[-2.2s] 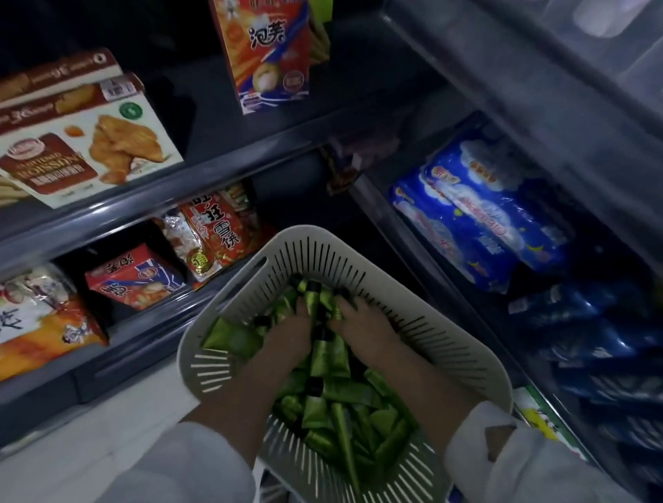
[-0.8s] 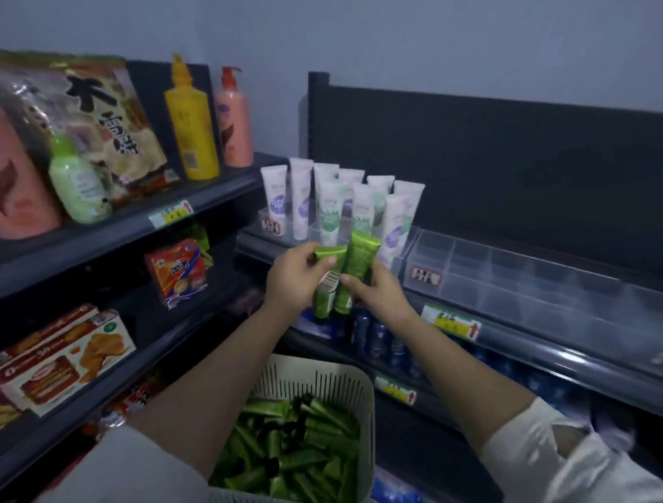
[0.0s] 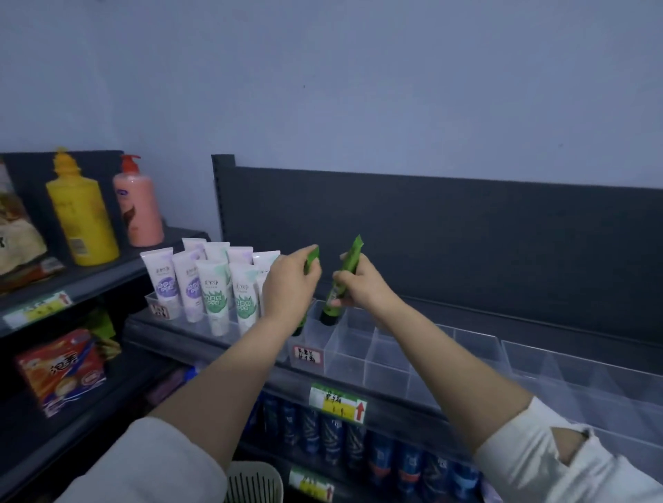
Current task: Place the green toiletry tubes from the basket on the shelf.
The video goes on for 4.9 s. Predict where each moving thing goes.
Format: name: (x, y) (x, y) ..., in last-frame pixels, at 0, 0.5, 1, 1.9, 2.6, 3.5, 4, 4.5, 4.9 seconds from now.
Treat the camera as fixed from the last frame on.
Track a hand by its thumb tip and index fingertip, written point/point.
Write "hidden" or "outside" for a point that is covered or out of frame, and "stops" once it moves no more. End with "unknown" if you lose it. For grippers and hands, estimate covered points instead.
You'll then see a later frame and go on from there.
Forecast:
green toiletry tube: (309, 278) (305, 305) (305, 312) (313, 314) stops
green toiletry tube: (343, 282) (324, 313) (326, 308) (323, 286) stops
green toiletry tube: hidden hidden hidden hidden hidden hidden hidden (127, 391) (182, 296)
green toiletry tube: hidden hidden hidden hidden hidden hidden hidden (163, 401) (193, 309)
left hand: (313, 256)/(313, 239) (319, 258)/(320, 245) (311, 290)/(303, 289) (278, 287)/(276, 288) (94, 409)/(97, 406) outside outside (102, 392)/(98, 380) (168, 292)/(156, 270)
right hand: (335, 274)/(340, 258) (310, 317)/(323, 294) (325, 304)/(333, 300) (318, 261)/(314, 244) (126, 398)/(125, 386) outside outside (172, 435)/(183, 413) (207, 318)/(215, 304)

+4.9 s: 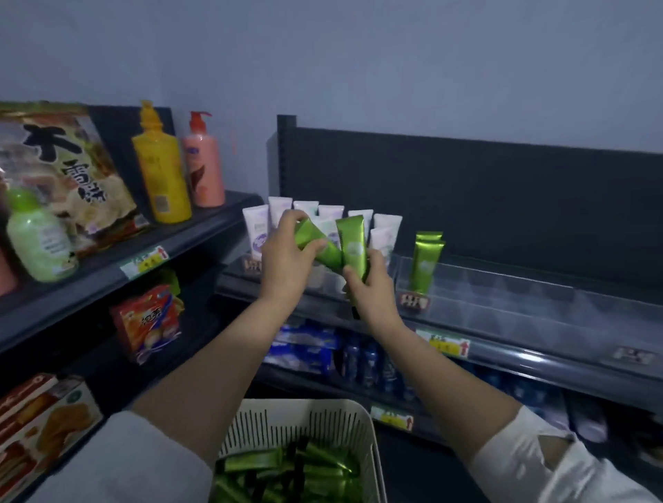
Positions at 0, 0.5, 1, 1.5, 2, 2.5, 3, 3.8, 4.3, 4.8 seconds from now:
green toiletry tube: (319, 246) (466, 237) (453, 282) (449, 276) stops
green toiletry tube: (353, 254) (504, 231) (475, 270) (469, 269) stops
green toiletry tube: hidden hidden hidden hidden hidden hidden hidden (269, 421) (308, 291) (423, 183)
green toiletry tube: hidden hidden hidden hidden hidden hidden hidden (292, 432) (328, 311) (481, 205)
left hand: (323, 239)/(309, 219) (471, 215)/(465, 198) (463, 250)/(462, 238) (447, 222)/(448, 211) (267, 297)/(265, 292) (254, 441)/(256, 432) outside (263, 440)/(256, 420) (307, 305)/(303, 286) (419, 213)/(421, 172)
right hand: (347, 265)/(354, 253) (490, 221)/(495, 217) (464, 266)/(464, 249) (459, 219)/(452, 202) (316, 298)/(306, 285) (293, 443)/(281, 431) outside/(306, 493) (302, 442)/(302, 417) (335, 321)/(336, 293) (493, 213)/(494, 193)

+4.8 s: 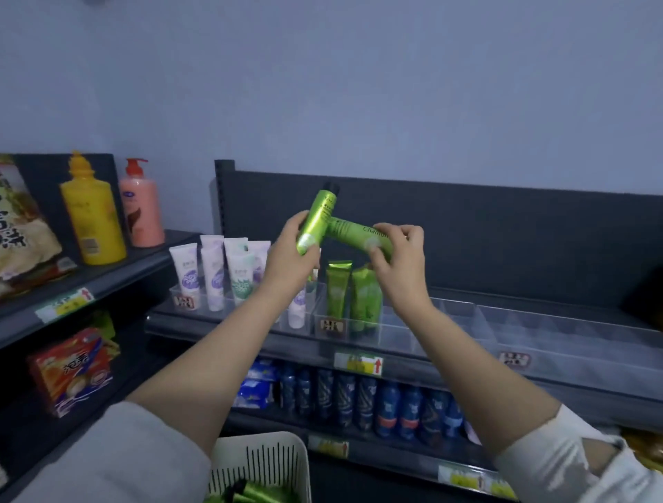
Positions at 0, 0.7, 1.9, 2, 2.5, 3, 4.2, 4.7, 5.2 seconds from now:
green toiletry tube: (316, 219) (409, 246) (398, 306) stops
green toiletry tube: (357, 236) (458, 266) (408, 278) stops
green toiletry tube: hidden hidden hidden hidden hidden hidden hidden (219, 462) (237, 312)
green toiletry tube: hidden hidden hidden hidden hidden hidden hidden (239, 424) (240, 337)
left hand: (310, 245)/(311, 210) (401, 235)/(395, 216) (393, 260)/(386, 251) (375, 255)/(369, 248) (209, 288)/(208, 284) (169, 426)/(172, 421) outside (200, 470)/(204, 472) (228, 328)/(228, 323)
right hand: (372, 242)/(373, 225) (470, 263)/(479, 252) (404, 263)/(391, 249) (390, 254)/(379, 241) (243, 283)/(232, 270) (209, 425)/(200, 416) outside (237, 430)/(237, 420) (251, 301)/(259, 310)

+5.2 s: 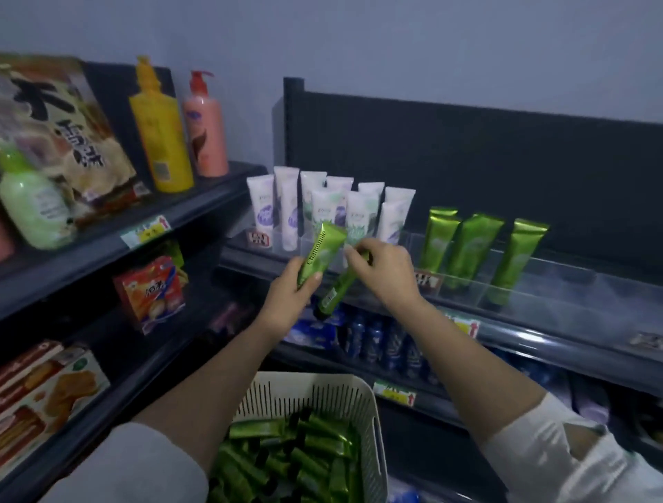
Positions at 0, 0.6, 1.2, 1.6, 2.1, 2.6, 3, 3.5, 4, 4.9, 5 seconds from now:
green toiletry tube: (320, 255) (565, 223) (561, 262) (556, 277) (552, 282) stops
green toiletry tube: (342, 285) (598, 264) (586, 259) (577, 260) (574, 250) (570, 239) stops
green toiletry tube: hidden hidden hidden hidden hidden hidden hidden hidden hidden (272, 405) (281, 389)
green toiletry tube: hidden hidden hidden hidden hidden hidden hidden hidden hidden (309, 390) (317, 376)
left hand: (319, 272)/(317, 267) (581, 246)/(557, 232) (577, 271)/(565, 250) (582, 252)/(580, 224) (535, 199)/(539, 183) (322, 232)/(323, 218) (249, 325)/(250, 315) (255, 429)/(260, 419) (259, 482)/(268, 437) (261, 404)/(269, 396) (273, 383)/(277, 376)
right hand: (346, 246)/(351, 256) (636, 199)/(634, 231) (588, 240)/(583, 247) (587, 224)/(576, 234) (548, 189)/(540, 187) (360, 214)/(361, 207) (286, 311)/(291, 304) (307, 410)/(306, 408) (330, 443)/(328, 447) (320, 391)/(318, 387) (328, 378)/(327, 376)

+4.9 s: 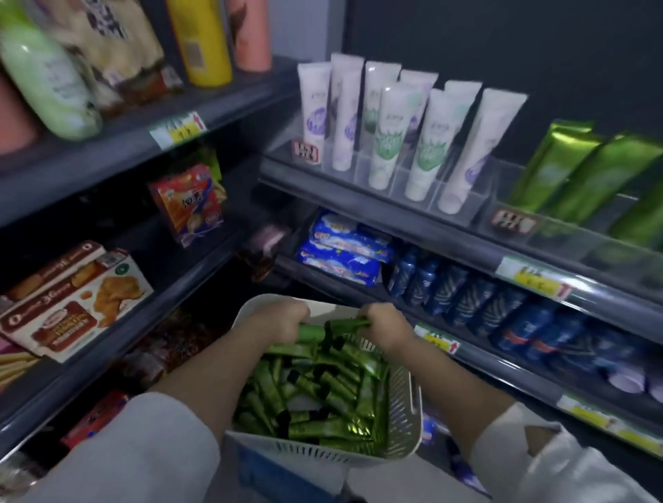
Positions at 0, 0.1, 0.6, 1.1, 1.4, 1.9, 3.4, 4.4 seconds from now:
green toiletry tube: (309, 334) (320, 321) (436, 284) outside outside outside outside outside
green toiletry tube: (348, 326) (359, 314) (488, 285) outside outside outside hidden hidden
left hand: (299, 333)/(306, 326) (313, 315)/(317, 308) (435, 277)/(442, 267) outside outside outside (308, 267)/(305, 253) (336, 405)/(343, 400)
right hand: (361, 329)/(358, 324) (371, 317)/(369, 315) (477, 273)/(489, 260) outside outside outside (370, 271)/(363, 253) (372, 360)/(369, 351)

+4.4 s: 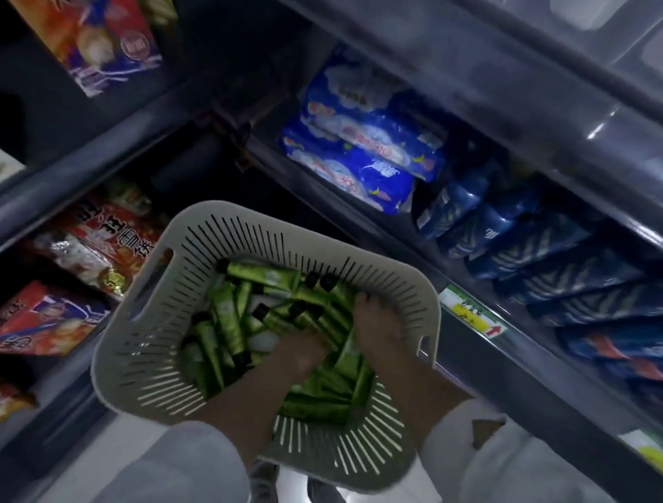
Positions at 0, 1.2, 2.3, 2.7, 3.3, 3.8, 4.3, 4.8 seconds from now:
left hand: (311, 353)/(323, 345) outside unknown

